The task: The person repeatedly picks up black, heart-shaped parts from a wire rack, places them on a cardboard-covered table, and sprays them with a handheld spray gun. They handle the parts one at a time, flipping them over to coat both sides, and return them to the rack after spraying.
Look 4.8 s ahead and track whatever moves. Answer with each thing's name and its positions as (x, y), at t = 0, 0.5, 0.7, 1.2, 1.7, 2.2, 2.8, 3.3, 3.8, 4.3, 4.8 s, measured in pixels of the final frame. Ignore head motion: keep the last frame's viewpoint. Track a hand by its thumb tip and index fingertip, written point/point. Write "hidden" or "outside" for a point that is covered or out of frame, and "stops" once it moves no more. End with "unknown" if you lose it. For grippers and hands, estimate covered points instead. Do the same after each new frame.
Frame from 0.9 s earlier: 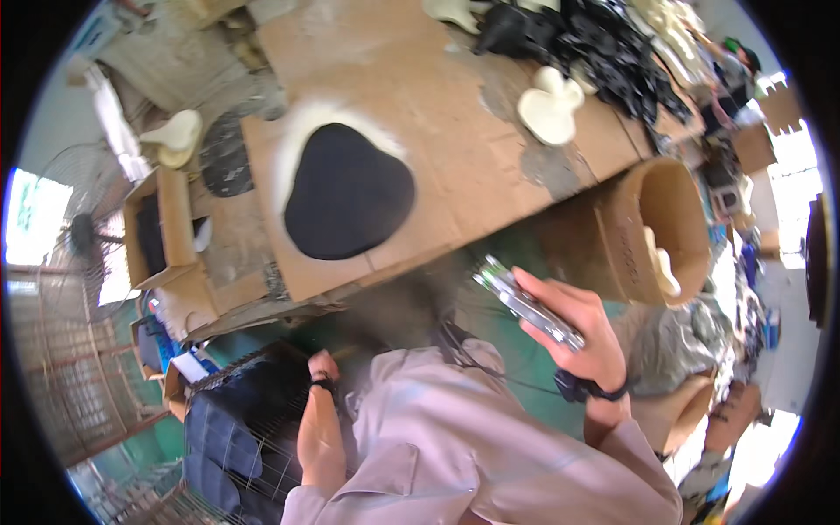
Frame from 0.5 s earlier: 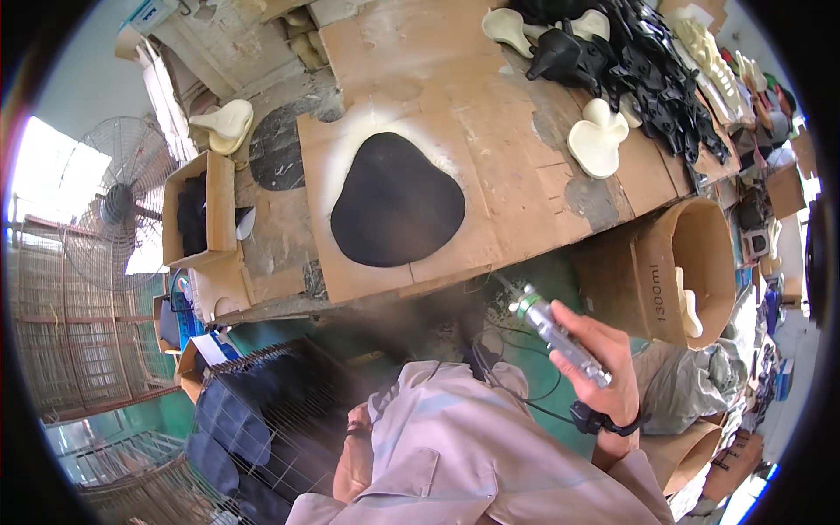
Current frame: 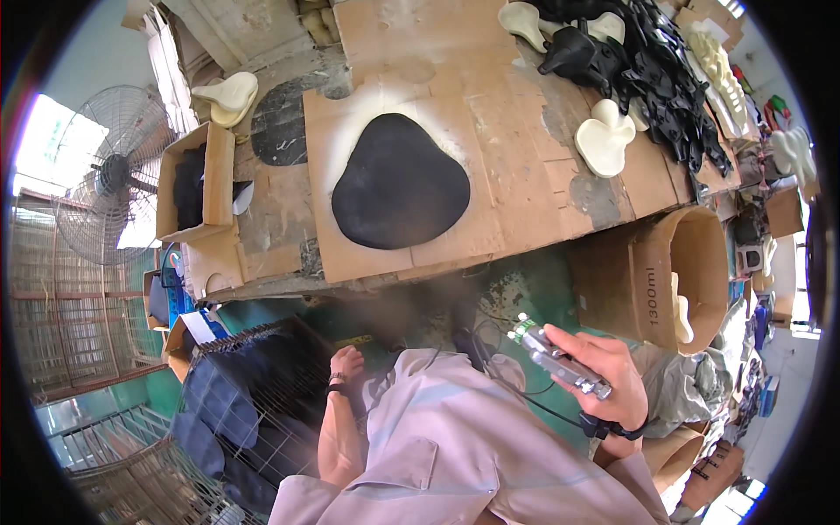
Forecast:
metal spray gun: (558, 358) (592, 315) (581, 298) (574, 325) (569, 357) (588, 335) (574, 346) (578, 339) (582, 326) (566, 319) (501, 376)
black heart-shaped saddle cover: (399, 185) (399, 185) (399, 185) (399, 185) (399, 185) (399, 185) (399, 185) (404, 184) (406, 178) (221, 247) outside
left hand: (352, 350)/(354, 347) (359, 362)/(361, 357) (356, 356)/(357, 354) (361, 366)/(364, 363) (358, 354)/(360, 354) (359, 349)/(361, 349) (346, 259)/(343, 253) (356, 233)/(345, 227) (352, 173)/(351, 169) (219, 303)/(215, 283) outside
right hand: (571, 385)/(554, 326) (584, 335)/(595, 282) (574, 318)/(584, 262) (575, 351)/(568, 298) (573, 372)/(568, 321) (577, 359)/(587, 307) (568, 372)/(573, 325) (571, 362)/(581, 310) (576, 342)/(586, 299) (564, 337)/(556, 296) (517, 382)/(477, 370)

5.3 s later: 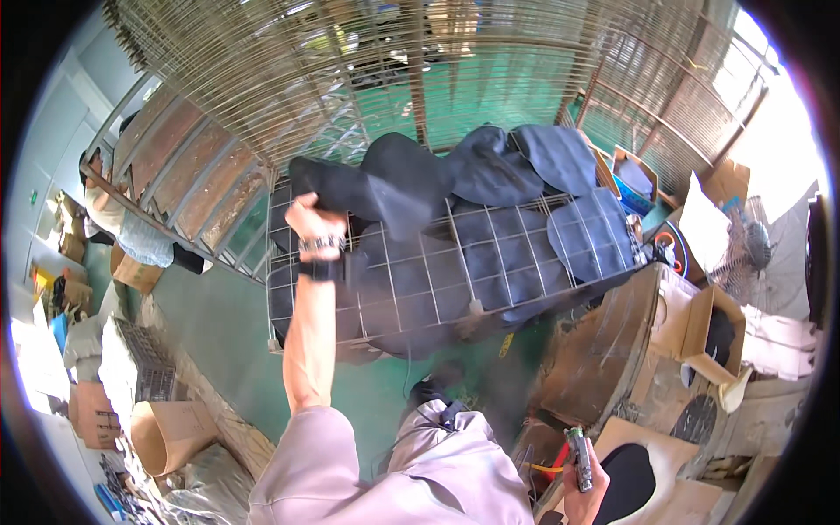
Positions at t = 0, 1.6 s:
metal spray gun: (580, 459) outside
left hand: (312, 191)/(320, 173) (480, 384)/(483, 373)
right hand: (572, 467)/(585, 445) outside

